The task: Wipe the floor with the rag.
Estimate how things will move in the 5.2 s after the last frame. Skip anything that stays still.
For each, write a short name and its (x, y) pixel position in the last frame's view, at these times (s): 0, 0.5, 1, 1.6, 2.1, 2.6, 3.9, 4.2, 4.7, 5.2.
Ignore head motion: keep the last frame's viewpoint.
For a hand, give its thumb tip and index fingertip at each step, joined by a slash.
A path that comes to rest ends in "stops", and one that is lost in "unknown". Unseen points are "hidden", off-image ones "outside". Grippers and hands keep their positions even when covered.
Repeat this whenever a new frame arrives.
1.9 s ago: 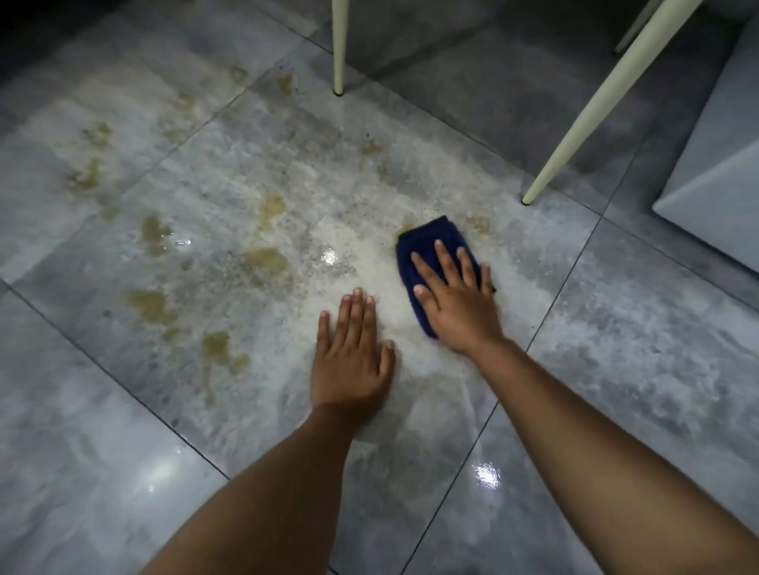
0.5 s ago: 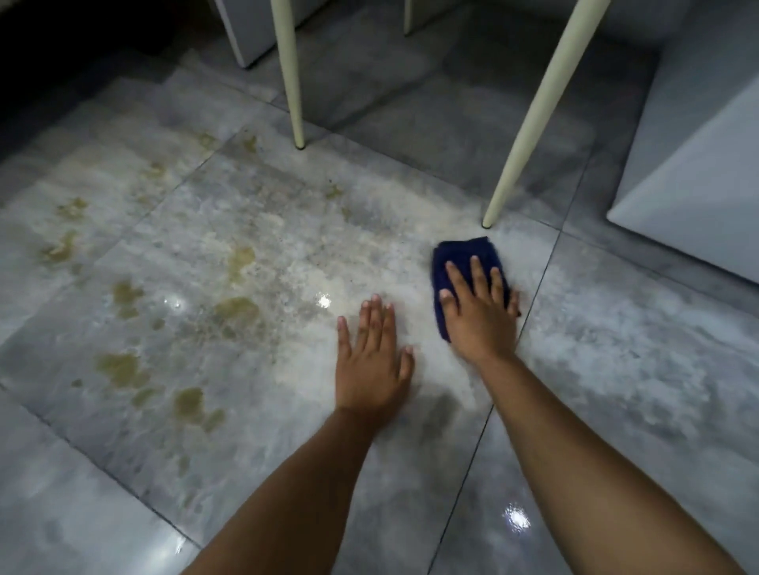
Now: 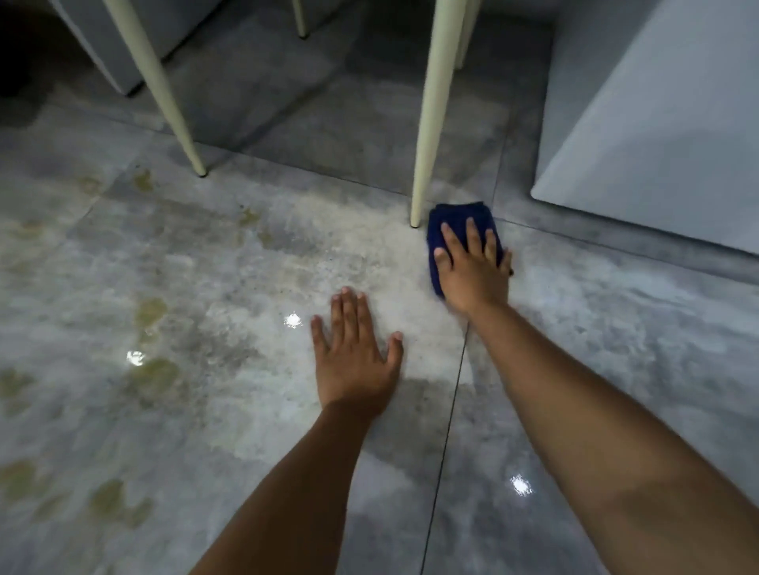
dark blue rag: (465, 249) (510, 273) (502, 329) (555, 501) (582, 486) outside outside outside outside (503, 456)
left hand: (392, 333)/(352, 292) (406, 319)/(369, 277) (393, 337)/(372, 295) (367, 417)/(353, 370) (372, 408)/(359, 360) (424, 484)/(398, 422) (433, 525)/(409, 458) (410, 521)/(386, 454) (413, 512)/(394, 450) (394, 401)/(368, 353)
right hand: (441, 251)/(448, 226) (487, 270)/(500, 246) (476, 330)/(490, 301) (520, 497)/(550, 464) (551, 481)/(579, 449) outside/(668, 567) outside/(586, 556) outside outside/(517, 562) (464, 453)/(482, 414)

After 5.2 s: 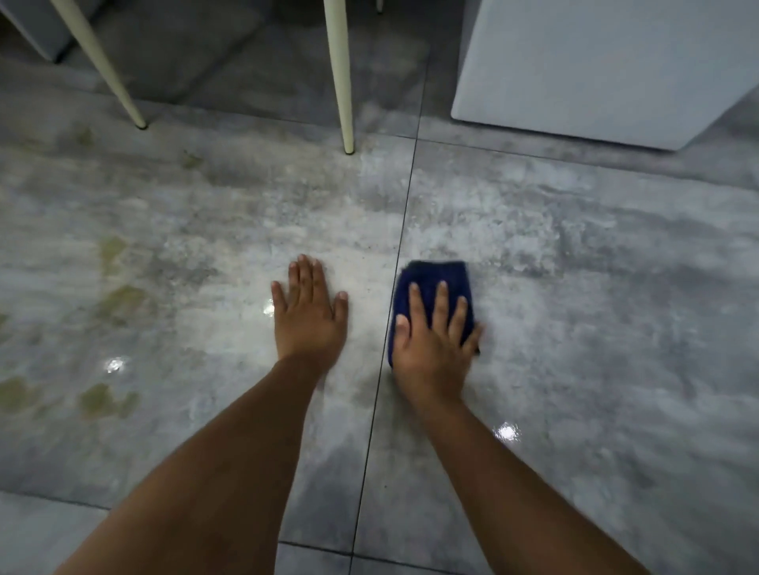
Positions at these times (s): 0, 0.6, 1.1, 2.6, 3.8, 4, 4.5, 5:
dark blue rag: (434, 312) (442, 241) (443, 269) (476, 344) (358, 399) (348, 419) (209, 392) (133, 396)
left hand: (338, 290)/(308, 258) (341, 284)/(312, 250) (342, 282)/(314, 249) (340, 356)/(303, 329) (264, 457)/(223, 423) (148, 449)/(110, 413) (7, 435)/outside outside
right hand: (402, 315)/(414, 286) (416, 241)/(430, 216) (416, 275)/(425, 245) (445, 353)/(457, 318) (327, 427)/(336, 383) (312, 444)/(329, 401) (174, 422)/(193, 377) (96, 429)/(122, 382)

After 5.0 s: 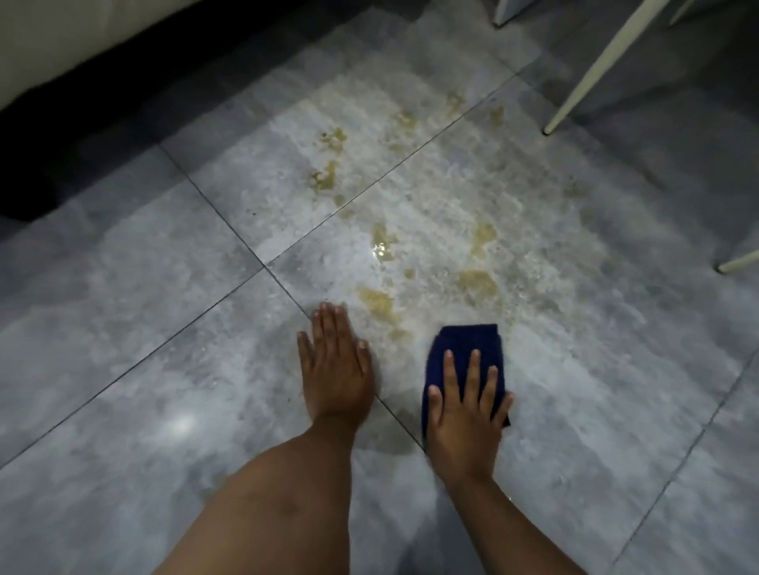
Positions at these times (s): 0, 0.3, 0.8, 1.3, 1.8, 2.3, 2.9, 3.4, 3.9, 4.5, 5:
dark blue rag: (466, 378) (422, 327) (453, 300) (411, 316) (380, 327) (361, 302) (400, 275) (425, 313) (470, 312) (450, 274) (472, 252)
left hand: (352, 340)/(328, 307) (351, 338)/(328, 305) (356, 320)/(321, 290) (319, 328)/(283, 300) (306, 327)/(271, 299) (308, 326)/(272, 298) (312, 320)/(276, 292) (299, 324)/(262, 297) (367, 280)/(333, 251) (369, 275)/(335, 245) (369, 272)/(336, 240)
right hand: (435, 386)/(450, 354) (399, 343)/(404, 308) (429, 315)/(438, 283) (387, 330)/(396, 297) (353, 347)/(361, 312) (337, 322)/(337, 288) (378, 287)/(383, 257) (399, 322)/(413, 293) (446, 313)/(464, 286) (425, 280)/(445, 253) (445, 255)/(463, 230)

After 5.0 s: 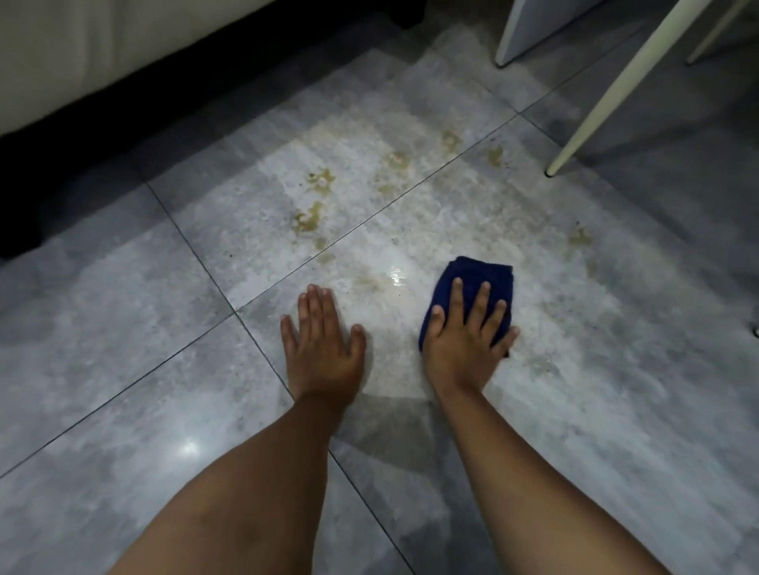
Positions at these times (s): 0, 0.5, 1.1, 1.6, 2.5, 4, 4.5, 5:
dark blue rag: (471, 307) (509, 341) (618, 266) (624, 234) (617, 245) (652, 311) (654, 359) (668, 394)
left hand: (353, 324)/(320, 288) (347, 345)/(317, 311) (502, 295)/(479, 253) (501, 306)/(478, 264) (505, 306)/(480, 262) (500, 310)/(476, 268) (498, 305)/(474, 263) (504, 311)/(480, 271)
right hand: (440, 309)/(463, 282) (481, 339)/(504, 313) (591, 270)/(604, 241) (600, 232)/(617, 212) (592, 242)/(608, 221) (623, 307)/(647, 286) (626, 352)/(653, 331) (639, 386)/(669, 364)

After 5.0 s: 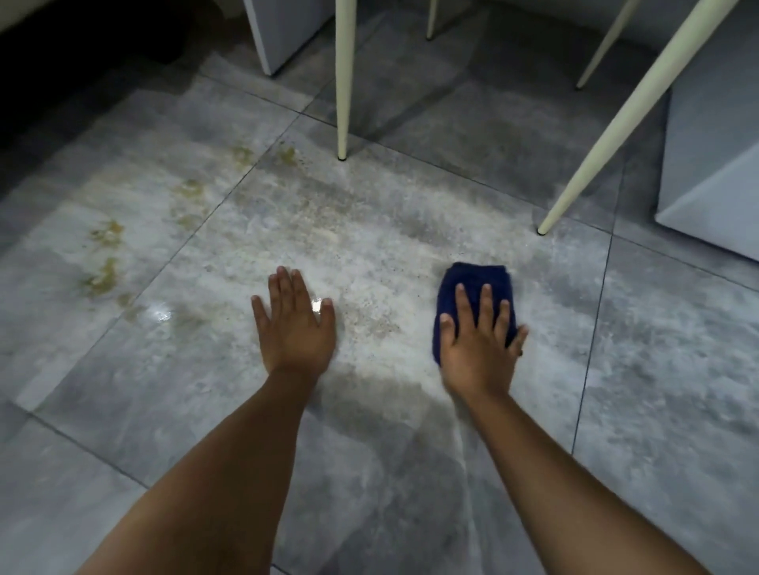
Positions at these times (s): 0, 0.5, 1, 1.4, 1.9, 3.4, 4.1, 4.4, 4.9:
dark blue rag: (474, 312) (463, 304) (432, 315) (417, 337) (482, 365) (219, 375) (177, 336) (125, 366) (154, 318)
left hand: (320, 299)/(286, 271) (318, 297)/(283, 267) (318, 300)/(283, 271) (312, 301)/(276, 271) (317, 315)/(283, 287) (62, 373)/(7, 358) (34, 392)/outside (24, 398)/outside (39, 397)/outside
right hand: (450, 316)/(468, 287) (440, 310)/(456, 282) (406, 324)/(422, 293) (386, 346)/(401, 315) (450, 369)/(471, 338) (191, 410)/(193, 369) (153, 356)/(164, 314) (109, 399)/(100, 355) (136, 351)/(141, 305)

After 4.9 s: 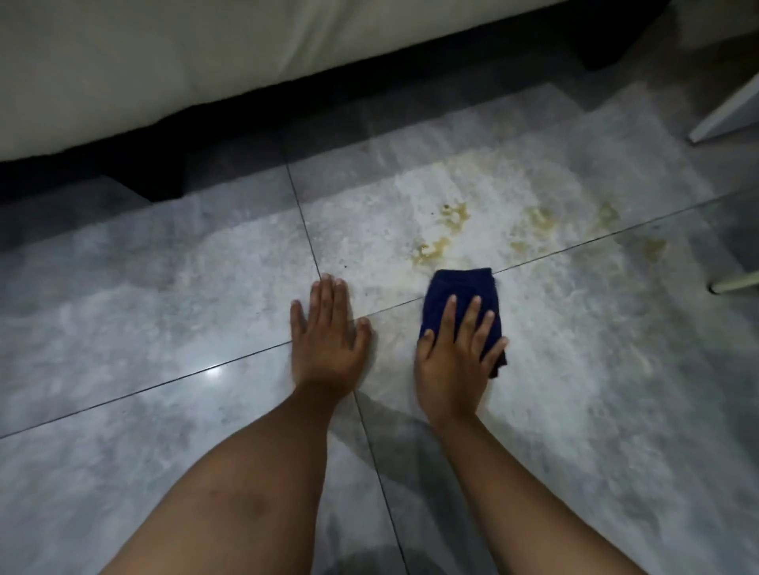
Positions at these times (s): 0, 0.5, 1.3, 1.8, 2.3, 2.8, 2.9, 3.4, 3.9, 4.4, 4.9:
dark blue rag: (463, 322) (462, 292) (456, 253) (456, 219) (502, 232) (517, 266) (494, 276) (515, 282) (605, 290) (659, 304) (641, 266)
left hand: (360, 321)/(335, 282) (362, 316)/(335, 275) (379, 285)/(351, 246) (389, 272)/(356, 238) (381, 272)/(349, 238) (376, 279)/(345, 245) (373, 280)/(340, 247) (378, 279)/(346, 246) (528, 278)/(505, 239) (543, 262)/(518, 223) (526, 242)/(504, 204)
right hand: (432, 336)/(459, 303) (432, 296)/(458, 266) (434, 270)/(435, 235) (434, 230)/(439, 198) (476, 238)/(497, 213) (491, 268)/(515, 245) (465, 279)/(488, 254) (486, 288)/(506, 259) (575, 293)/(594, 261) (627, 302)/(661, 278) (608, 259)/(635, 233)

